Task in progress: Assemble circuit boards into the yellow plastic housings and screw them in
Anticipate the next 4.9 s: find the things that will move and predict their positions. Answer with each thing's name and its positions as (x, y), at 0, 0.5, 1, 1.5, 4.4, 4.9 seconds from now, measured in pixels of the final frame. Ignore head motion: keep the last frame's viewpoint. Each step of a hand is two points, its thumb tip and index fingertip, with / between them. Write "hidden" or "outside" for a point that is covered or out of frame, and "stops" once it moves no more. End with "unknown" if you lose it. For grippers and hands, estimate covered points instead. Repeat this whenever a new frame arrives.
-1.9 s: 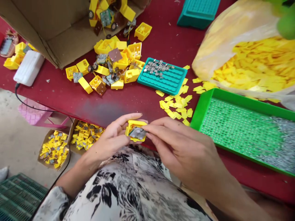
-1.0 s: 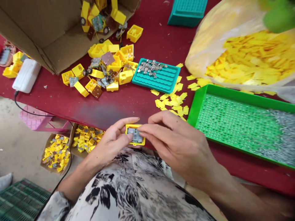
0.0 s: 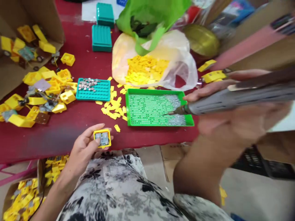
yellow plastic housing: (102, 138) (111, 133) (113, 134) (113, 134) (127, 152) (107, 134)
gray circuit board: (102, 139) (111, 134) (113, 134) (113, 135) (128, 153) (110, 137)
electric screwdriver: (196, 120) (242, 97) (224, 106) (211, 106) (122, 178) (184, 147)
left hand: (104, 135)/(104, 125) (113, 130)/(111, 120) (114, 131)/(112, 121) (115, 130)/(113, 121) (127, 152)/(135, 142) (109, 137)/(112, 125)

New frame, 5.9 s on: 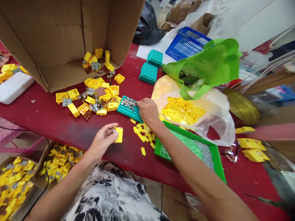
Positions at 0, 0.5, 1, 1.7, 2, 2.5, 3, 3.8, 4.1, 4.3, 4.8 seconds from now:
button cell battery: hidden hidden (121, 123) (116, 129) (117, 128) (116, 133) (112, 128) (114, 130) hidden hidden hidden
left hand: (121, 132)/(119, 125) (113, 129)/(118, 124) (113, 129)/(115, 122) (116, 135)/(114, 127) (115, 133)/(114, 126) (117, 135)/(117, 127) (111, 129)/(114, 123) (114, 132)/(116, 124) (115, 133)/(117, 124) (115, 134)/(118, 124) (118, 135)/(118, 124)
right hand: (139, 104)/(135, 106) (140, 105)/(137, 106) (123, 121)/(121, 120) (117, 129)/(113, 128) (119, 127)/(115, 128) (116, 133)/(118, 134) (141, 104)/(137, 104) (120, 127)/(120, 129) (117, 131)/(117, 133) (119, 132)/(121, 133) (121, 134)/(127, 134)

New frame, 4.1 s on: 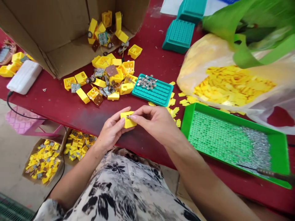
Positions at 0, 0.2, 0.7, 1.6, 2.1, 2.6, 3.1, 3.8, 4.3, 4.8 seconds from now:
yellow plastic housing: (129, 119) (129, 119) (128, 122) (135, 124) (138, 129) (143, 133) (135, 123) (134, 128) (133, 128) (135, 131)
yellow battery cover: (163, 137) (163, 137) (163, 137) (163, 137) (163, 137) (163, 137) (163, 137) (146, 127) (136, 126) (134, 126)
left hand: (127, 119)/(130, 109) (128, 120)/(131, 108) (131, 121)/(131, 109) (139, 121)/(134, 112) (144, 127)/(137, 117) (149, 131)/(144, 123) (141, 122)/(136, 113) (141, 132)/(136, 118) (139, 132)/(138, 120) (138, 125)/(137, 123)
right hand: (130, 116)/(130, 118) (132, 118)/(135, 118) (134, 119)/(143, 119) (133, 133)/(130, 129) (149, 128)/(149, 131) (150, 130)/(149, 134) (179, 137)/(174, 138) (152, 129)/(147, 129) (140, 126)/(136, 127) (140, 123)/(139, 126)

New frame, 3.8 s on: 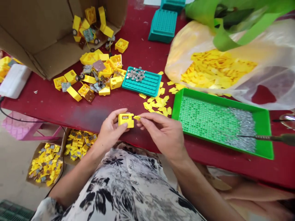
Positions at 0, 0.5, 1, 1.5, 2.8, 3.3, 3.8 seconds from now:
yellow plastic housing: (126, 120) (125, 120) (126, 122) (128, 125) (152, 122) (164, 119) (164, 121)
electric screwdriver: (279, 139) (279, 139) (279, 139) (279, 139) hidden hidden outside
yellow battery cover: (137, 118) (128, 118) (125, 118) (129, 122) (156, 118) (170, 115) (168, 117)
left hand: (132, 123)/(127, 111) (130, 124)/(130, 112) (128, 116)/(128, 115) (135, 129)/(135, 120) (157, 124)/(159, 118) (174, 116)/(159, 115) (175, 116)/(165, 115)
right hand: (142, 118)/(137, 119) (131, 118)/(128, 119) (130, 114)/(129, 117) (129, 124)/(131, 122) unknown

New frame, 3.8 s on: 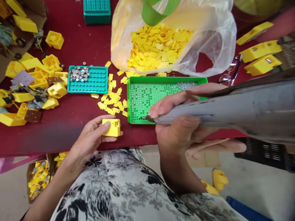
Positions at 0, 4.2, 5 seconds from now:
yellow plastic housing: (11, 120) (11, 120) (15, 136)
left hand: (115, 122)/(115, 118) (41, 159)/(49, 157) (25, 138)/(10, 131)
right hand: (181, 117)/(167, 87) (77, 118)/(68, 116) (34, 130)/(37, 125)

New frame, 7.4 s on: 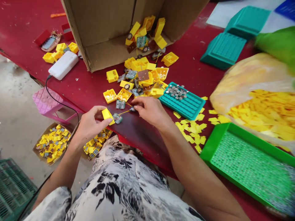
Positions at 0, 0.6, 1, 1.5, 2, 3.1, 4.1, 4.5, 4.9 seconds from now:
yellow plastic housing: (108, 116) (112, 115) (112, 115) (113, 118) (130, 134) (160, 140) (164, 143) (161, 143) (162, 133)
circuit board with wired speaker: (118, 118) (121, 122) (121, 115) (121, 116) (137, 134) (162, 141) (186, 141) (187, 139) (176, 129)
circuit board with wired speaker: (120, 105) (124, 107) (126, 108) (128, 106) (140, 121) stops
left hand: (112, 120)/(107, 111) (116, 119)/(112, 110) (116, 119)/(110, 109) (117, 121)/(112, 112) (136, 137)/(131, 127) (169, 146)/(159, 132) (162, 129)/(170, 140) (157, 133)/(164, 138) (169, 146)/(162, 123)
right hand: (135, 107)/(128, 105) (135, 112)/(133, 109) (141, 109)/(135, 107) (134, 112)/(133, 109) (148, 125)/(143, 123) (175, 136)/(170, 134) (198, 131)/(195, 130) (205, 139)/(204, 138) (202, 145)/(199, 143)

